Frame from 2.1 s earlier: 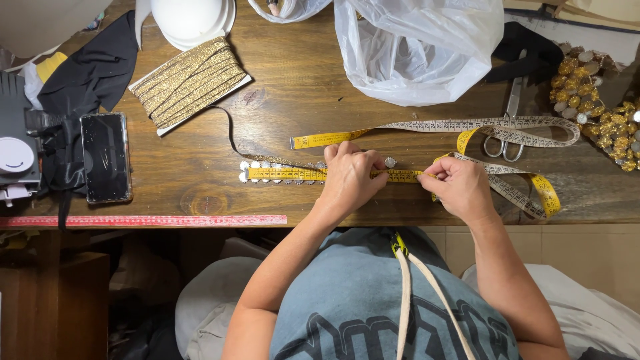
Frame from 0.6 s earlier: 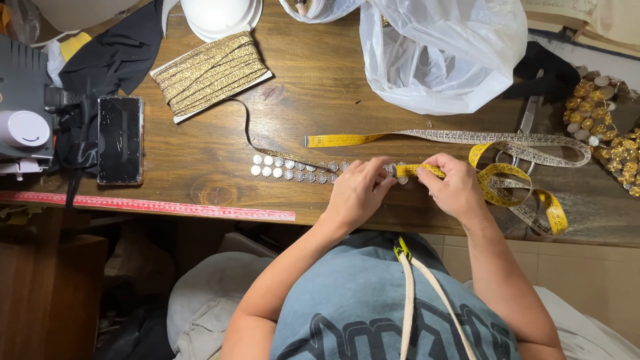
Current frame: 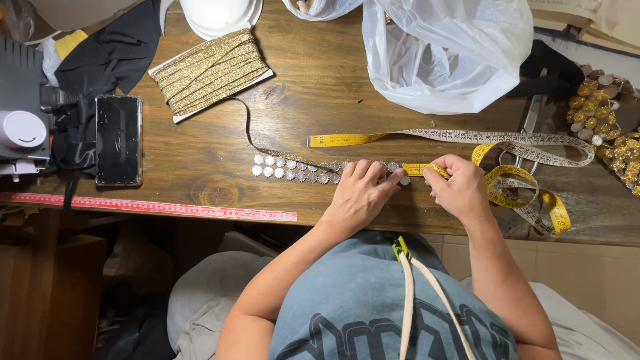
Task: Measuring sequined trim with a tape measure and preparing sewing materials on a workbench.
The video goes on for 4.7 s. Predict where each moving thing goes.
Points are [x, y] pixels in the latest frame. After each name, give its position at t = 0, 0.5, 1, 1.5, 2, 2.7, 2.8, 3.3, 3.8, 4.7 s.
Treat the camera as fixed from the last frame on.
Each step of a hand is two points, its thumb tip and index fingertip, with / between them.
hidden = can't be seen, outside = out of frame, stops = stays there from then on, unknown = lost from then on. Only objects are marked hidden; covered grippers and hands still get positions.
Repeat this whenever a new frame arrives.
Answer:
yellow and white tape measure: [482, 160] [484, 161] [484, 161] [485, 162] [487, 149] [494, 158] [496, 158] [519, 152] [505, 168] [505, 167]
left hand: [397, 185]/[401, 174] [398, 183]/[400, 173] [395, 182]/[395, 177] [393, 184]/[391, 181] [331, 143]/[326, 125] [389, 159]/[393, 162] [400, 170]/[404, 171] [380, 185]/[378, 182] [373, 184]/[371, 182] [392, 201]/[390, 185]
right hand: [426, 172]/[427, 176] [422, 172]/[426, 170] [422, 182]/[419, 177] [422, 191]/[420, 181] [447, 174]/[447, 171] [389, 173]/[383, 141] [410, 173]/[393, 155] [460, 166]/[453, 164] [407, 176]/[402, 170] [404, 176]/[402, 171]

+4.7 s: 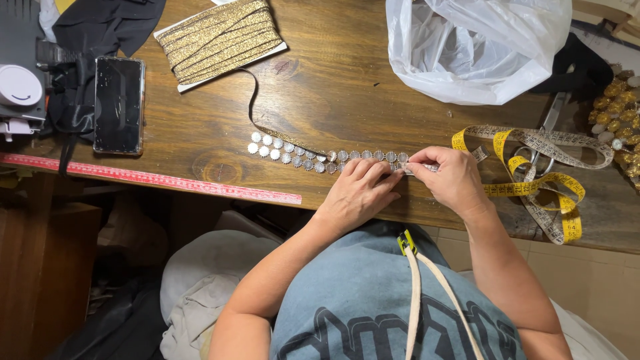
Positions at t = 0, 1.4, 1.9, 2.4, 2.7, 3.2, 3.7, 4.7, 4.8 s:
right hand: [413, 167]/[412, 162] [417, 168]/[417, 162] [432, 172]/[432, 163] [436, 173]/[437, 166] [437, 173]/[437, 167] [434, 172]/[436, 166] [434, 171]/[435, 166] [437, 168]/[436, 165] [441, 170]/[438, 165]

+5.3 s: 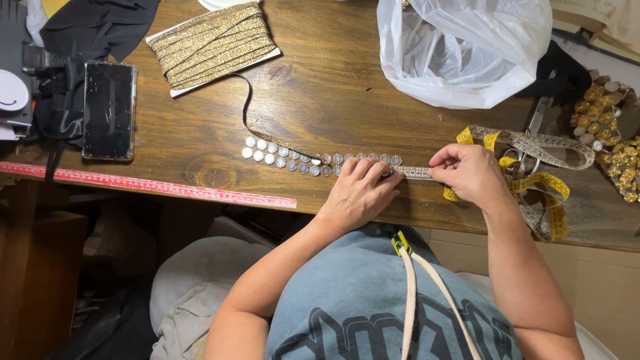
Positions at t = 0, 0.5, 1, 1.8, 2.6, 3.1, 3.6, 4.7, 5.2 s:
yellow and white tape measure: [512, 165] [512, 164] [514, 164] [513, 165] [513, 164] [510, 166] [510, 166] [483, 168] [483, 168]
card wound with gold ribbon: [213, 48] [213, 48] [213, 48] [213, 48] [213, 48] [213, 48] [213, 48] [213, 48] [274, 43]
gold and black ribbon strand: [252, 131] [252, 131] [252, 131] [252, 131] [252, 131] [252, 131] [253, 133] [280, 119] [421, 102]
left hand: [399, 188]/[400, 176] [393, 193]/[393, 181] [391, 192]/[391, 180] [390, 192]/[391, 180] [391, 192]/[392, 181] [386, 219]/[364, 226] [297, 155]/[301, 143] [355, 143]/[354, 136] [291, 107]/[284, 84]
right hand: [432, 173]/[432, 167] [432, 174]/[432, 167] [431, 174]/[432, 166] [432, 174]/[433, 166] [432, 174]/[433, 166] [433, 174]/[434, 167] [432, 174]/[433, 168] [364, 139]/[361, 132] [536, 52]/[523, 60]

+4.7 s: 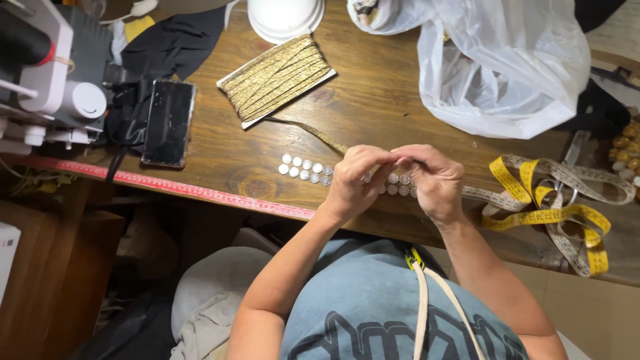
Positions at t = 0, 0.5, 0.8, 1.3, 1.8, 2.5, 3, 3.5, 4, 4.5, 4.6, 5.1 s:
silver sequined trim strip: [335, 177] [335, 177] [335, 177] [325, 179] [321, 182] [321, 181] [321, 181] [319, 181] [328, 184] [324, 184] [323, 184] [318, 187]
card wound with gold ribbon: [276, 80] [322, 71] [365, 69] [364, 75] stops
gold and black ribbon strand: [325, 138] [460, 129] [446, 143] [474, 150] stops
left hand: [393, 163]/[393, 157] [330, 128]/[326, 106] [384, 155]/[392, 134] [372, 229]/[379, 184] [386, 217]/[385, 196] [389, 220]/[385, 190] [384, 210]/[384, 185] [381, 192]/[381, 179] [386, 194]/[382, 186] [388, 190]/[384, 170] [385, 188]/[384, 167] [383, 192]/[387, 168]
right hand: [401, 160]/[400, 154] [575, 89]/[562, 96] [563, 147]/[556, 143] [422, 191]/[416, 190] [405, 189]/[402, 187] [402, 188]/[401, 186] [401, 189]/[402, 186] [402, 191]/[403, 188] [398, 189]/[396, 180] stops

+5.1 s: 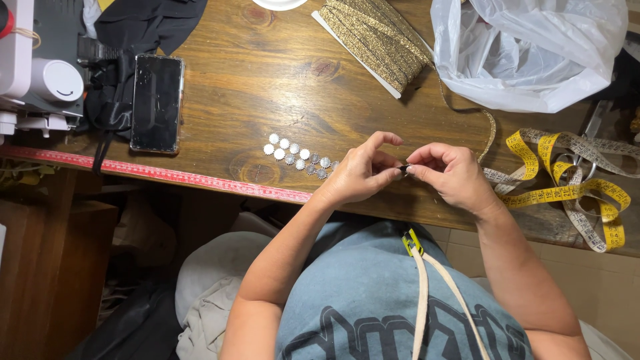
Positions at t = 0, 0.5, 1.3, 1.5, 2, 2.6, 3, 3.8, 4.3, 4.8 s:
left hand: [395, 171]/[399, 144] [397, 174]/[401, 145] [400, 180]/[398, 154] [402, 179]/[397, 155] [402, 179]/[396, 157] [402, 178]/[404, 160] [402, 177]/[411, 167] [397, 171]/[404, 160] [398, 194]/[403, 183] [397, 196]/[402, 182]
right hand: [410, 170]/[409, 161] [409, 172]/[409, 163] [410, 181]/[408, 170] [411, 182]/[410, 172] [416, 184]/[410, 166] [420, 177]/[417, 168] [421, 173]/[422, 164] [415, 168]/[411, 161] [427, 160]/[424, 152] [419, 168]/[415, 161]

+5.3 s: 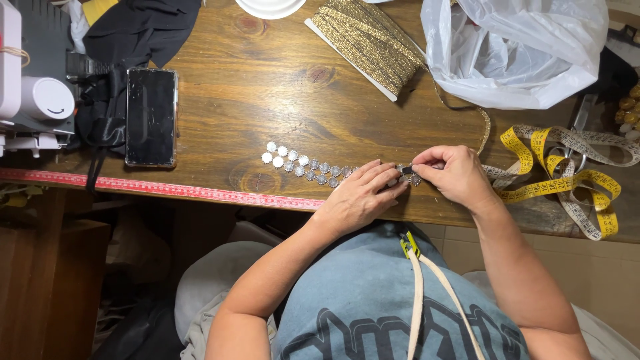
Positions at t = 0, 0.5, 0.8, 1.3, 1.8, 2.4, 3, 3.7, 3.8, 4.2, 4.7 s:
gold and black ribbon strand: [487, 122] [488, 122] [489, 122] [489, 123] [495, 125] [495, 128] [497, 134] stops
right hand: [419, 171]/[415, 164] [418, 172]/[414, 164] [417, 172]/[414, 163] [429, 166]/[426, 157] [436, 157]/[435, 151] [431, 168]/[428, 166] [448, 165]/[443, 163] [470, 167]/[471, 162] stops

